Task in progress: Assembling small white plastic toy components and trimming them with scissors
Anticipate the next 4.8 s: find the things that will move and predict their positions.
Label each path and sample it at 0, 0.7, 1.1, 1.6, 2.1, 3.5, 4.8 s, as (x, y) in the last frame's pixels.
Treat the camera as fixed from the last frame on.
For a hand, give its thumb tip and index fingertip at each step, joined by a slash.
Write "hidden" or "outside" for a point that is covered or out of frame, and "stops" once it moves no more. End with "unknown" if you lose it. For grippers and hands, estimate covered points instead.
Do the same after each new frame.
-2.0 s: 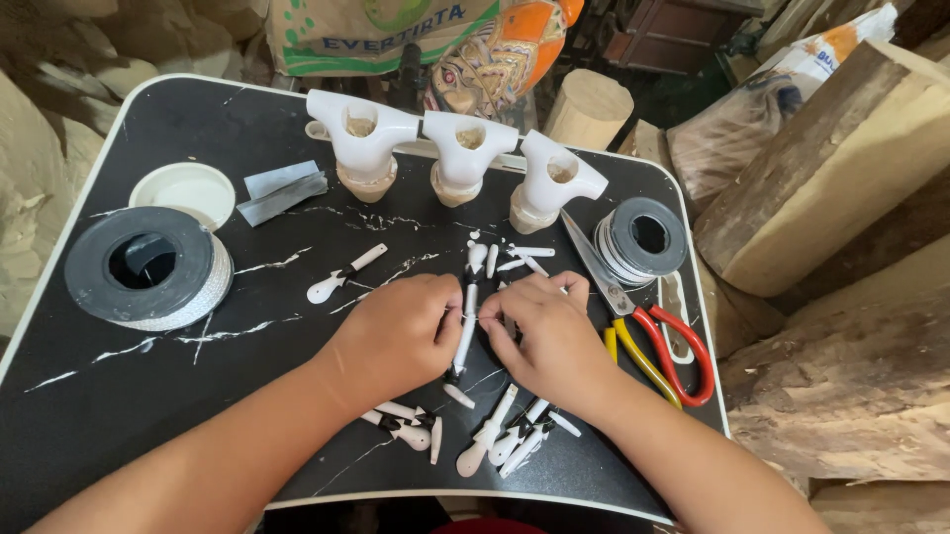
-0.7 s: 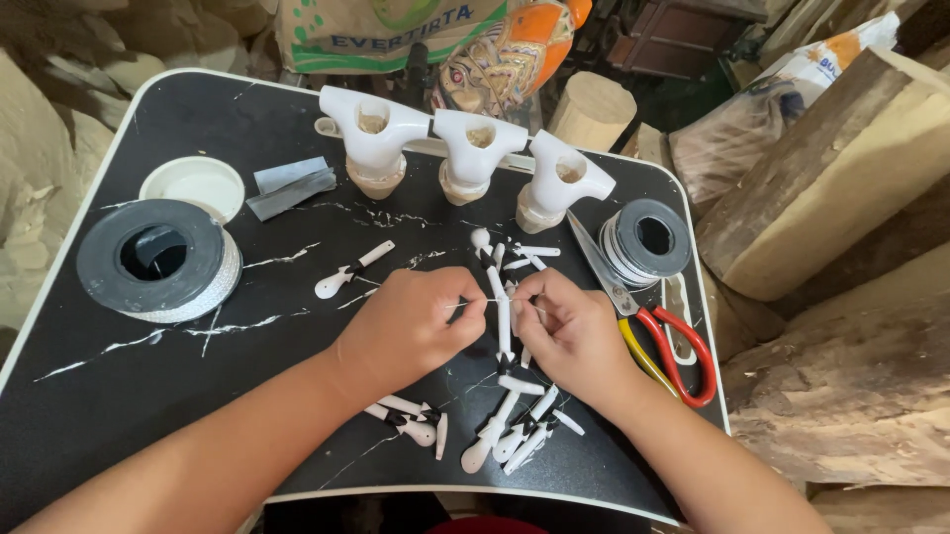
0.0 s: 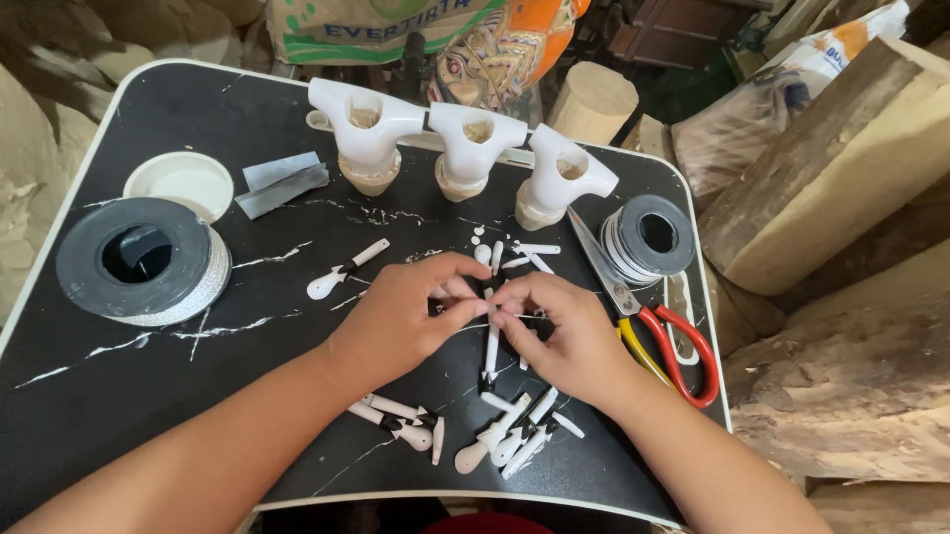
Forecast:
white jointed puppet arm with black bands: (494, 309) (495, 320) (491, 315) (501, 297) (502, 314) (485, 315) (473, 308)
left hand: (477, 304)/(490, 282) (465, 324)/(478, 335) (483, 308)/(485, 312) (488, 291)/(496, 292) (481, 309)/(488, 318) (478, 311)/(473, 316) (463, 304)/(463, 313)
right hand: (495, 316)/(491, 305) (487, 323)/(496, 299) (518, 346)/(499, 323) (505, 302)/(499, 281) (503, 314)/(501, 304) (593, 305)/(594, 290) (642, 382)/(658, 332)

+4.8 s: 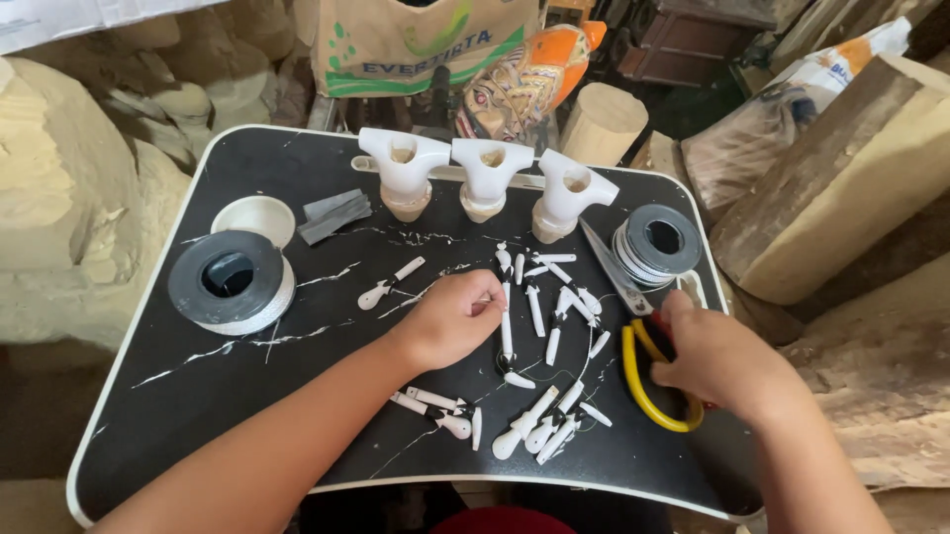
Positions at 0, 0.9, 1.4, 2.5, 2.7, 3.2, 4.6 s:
white jointed puppet arm with black bands: (506, 310) (481, 291) (479, 288) (486, 309) (486, 312) (487, 312) (497, 329)
scissors with red and yellow handles: (635, 301) (593, 317) (597, 326) (576, 332) stops
left hand: (497, 306)/(497, 315) (477, 281)/(484, 286) (471, 274)/(476, 285) (484, 290)/(489, 303) (486, 290)/(491, 303) (487, 290)/(496, 303) (478, 308)/(488, 327)
right hand: (658, 375)/(671, 331) (601, 373)/(611, 313) (607, 370)/(618, 307) (594, 373)/(594, 313) stops

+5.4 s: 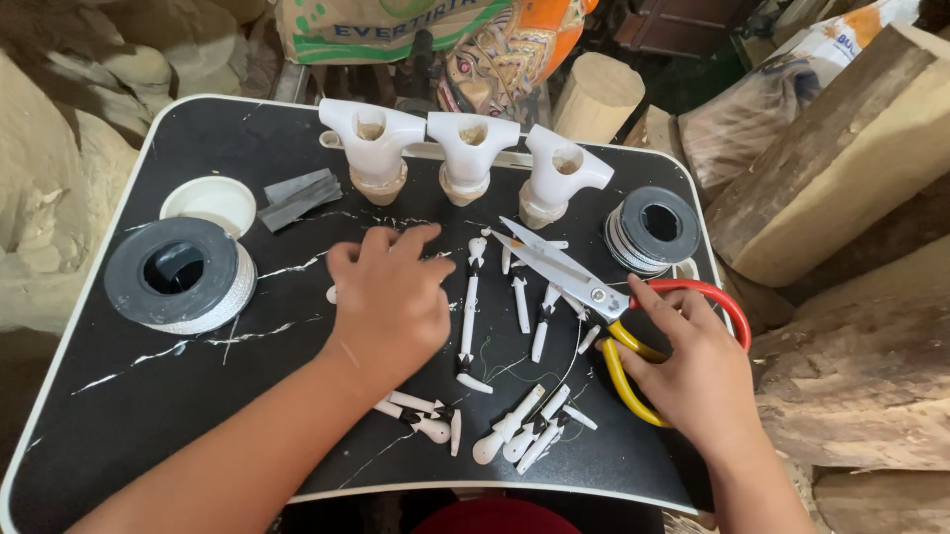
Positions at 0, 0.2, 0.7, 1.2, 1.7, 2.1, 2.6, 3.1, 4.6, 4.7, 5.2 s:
white jointed puppet arm with black bands: (471, 309) (471, 309) (467, 307) (469, 296) (475, 266) (494, 284) (515, 299) (514, 291) (508, 297) (510, 296) (501, 288)
scissors with red and yellow handles: (601, 298) (600, 300) (592, 305) (592, 305) (607, 300) (589, 308) (589, 308) (644, 333) (644, 333) (644, 333) (586, 307)
left hand: (423, 291)/(446, 280) (445, 308)/(473, 298) (459, 289)/(461, 305) (467, 305)/(454, 315) (476, 285)/(482, 250) (494, 300)/(501, 267) (514, 322)/(521, 282) (512, 313)/(513, 275) (512, 311)/(515, 290) (510, 306)/(511, 288) (506, 299)/(503, 286)
right hand: (611, 347)/(630, 278) (612, 351)/(630, 282) (610, 353)/(623, 287) (608, 353)/(630, 279) (619, 353)/(646, 305) (608, 356)/(620, 323) (639, 368)/(629, 301) (563, 313)/(557, 283) (531, 299)/(529, 306) (533, 297)/(531, 302) (638, 328)/(634, 298)

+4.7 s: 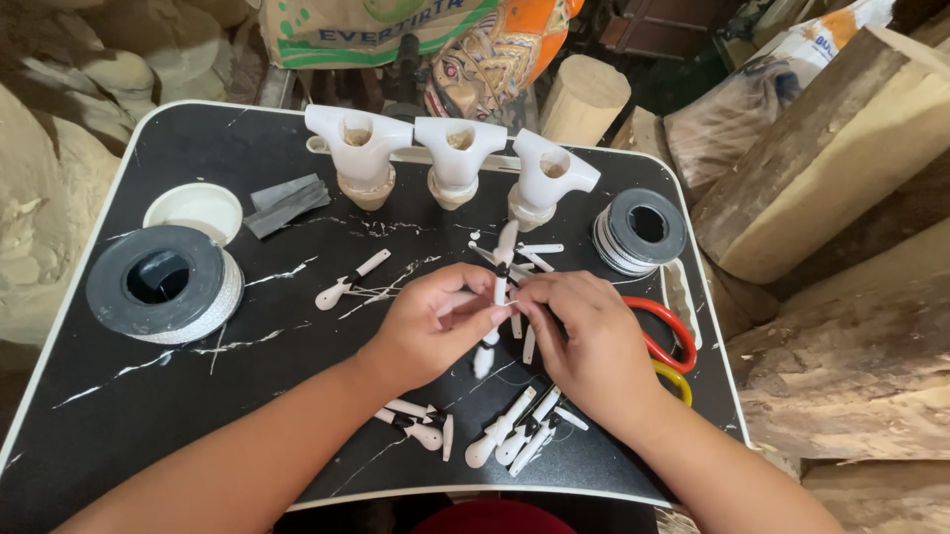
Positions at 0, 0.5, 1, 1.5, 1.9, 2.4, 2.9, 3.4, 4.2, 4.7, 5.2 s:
white jointed puppet arm with black bands: (499, 300) (490, 291) (489, 289) (475, 275) (466, 281) (459, 286) (466, 302) (464, 309) (462, 311) (463, 320) (462, 320)
scissors with red and yellow handles: (632, 334) (575, 309) (576, 310) (594, 293) (597, 278) (581, 291) (569, 291) (556, 291) (558, 291) (556, 299) (554, 297)
left hand: (499, 310)/(500, 291) (495, 303)/(491, 289) (489, 299)/(481, 292) (477, 286)/(475, 265) (461, 280)/(470, 262) (454, 279)/(460, 263) (464, 289)/(469, 266) (462, 309)/(453, 284) (451, 319)/(442, 280) (460, 301)/(444, 290) (455, 299)/(447, 291)
right hand: (521, 300)/(519, 305) (626, 328)/(622, 299) (619, 376)/(596, 292) (622, 339)/(616, 307) (602, 375)/(605, 282) (592, 381)/(591, 283) (580, 377)/(577, 288) (564, 367)/(566, 280) (560, 359)/(568, 280) (564, 379)/(567, 282) (561, 386)/(565, 282)

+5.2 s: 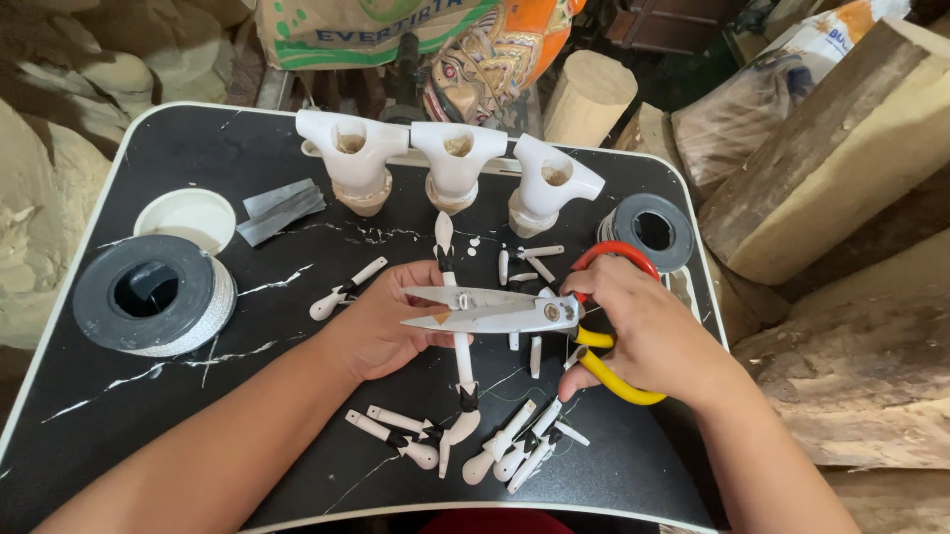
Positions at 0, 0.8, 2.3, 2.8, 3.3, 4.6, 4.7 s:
white jointed puppet arm with black bands: (460, 332) (471, 318) (463, 280) (472, 286) (467, 283) (476, 338) (475, 336)
scissors with red and yellow handles: (554, 313) (583, 295) (571, 351) (567, 351) (568, 339) (593, 327) (594, 327)
left hand: (453, 312)/(444, 302) (479, 324)/(471, 298) (465, 289)/(426, 239) (474, 297)/(438, 249) (467, 288)/(448, 231) (489, 328)/(488, 342) (491, 333)/(490, 343)
right hand: (562, 403)/(566, 294) (587, 397)/(583, 279) (580, 407)/(581, 375) (574, 405)/(582, 381) (569, 390)/(589, 372) (586, 405)/(623, 343) (587, 404)/(627, 348)

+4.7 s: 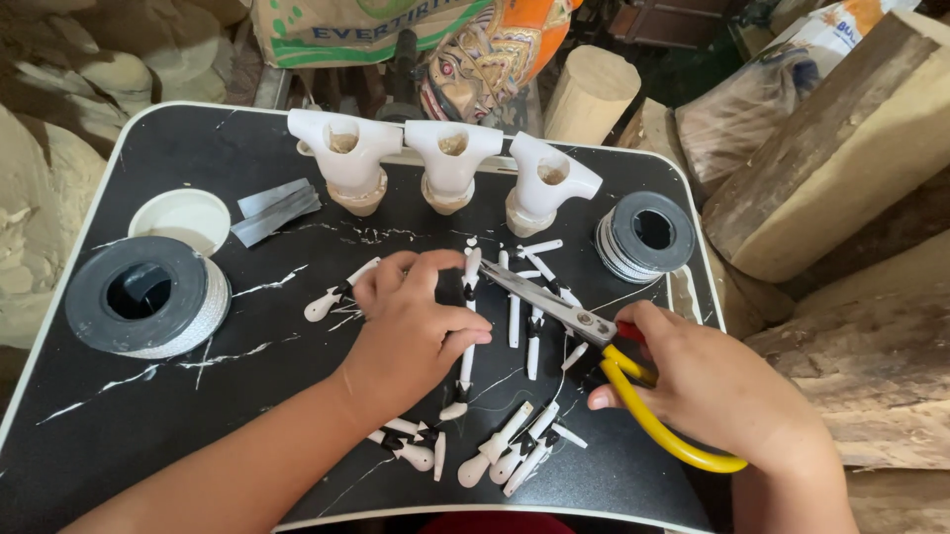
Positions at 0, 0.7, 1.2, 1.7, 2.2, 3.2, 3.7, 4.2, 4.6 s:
white jointed puppet arm with black bands: (471, 335) (453, 311) (453, 316) (462, 322) (454, 328) (453, 328) (456, 286) (436, 276) (454, 289)
scissors with red and yellow handles: (592, 326) (598, 336) (567, 331) (546, 326) (540, 327) (598, 296) (597, 295) (566, 331) (642, 334)
left hand: (487, 332)/(486, 343) (450, 294)/(449, 273) (456, 297)/(456, 268) (463, 302)/(468, 272) (469, 306)/(472, 278) (431, 267)/(445, 249) (459, 297)/(444, 317) (432, 272)/(424, 273) (457, 287)/(448, 262)
right hand: (584, 404)/(626, 347) (627, 448)/(623, 332) (593, 430)/(594, 328) (570, 420)/(574, 317) (561, 413)/(565, 312) (611, 375)/(621, 306) (606, 378)/(620, 301) (591, 393)/(590, 328) (665, 388)/(662, 338)

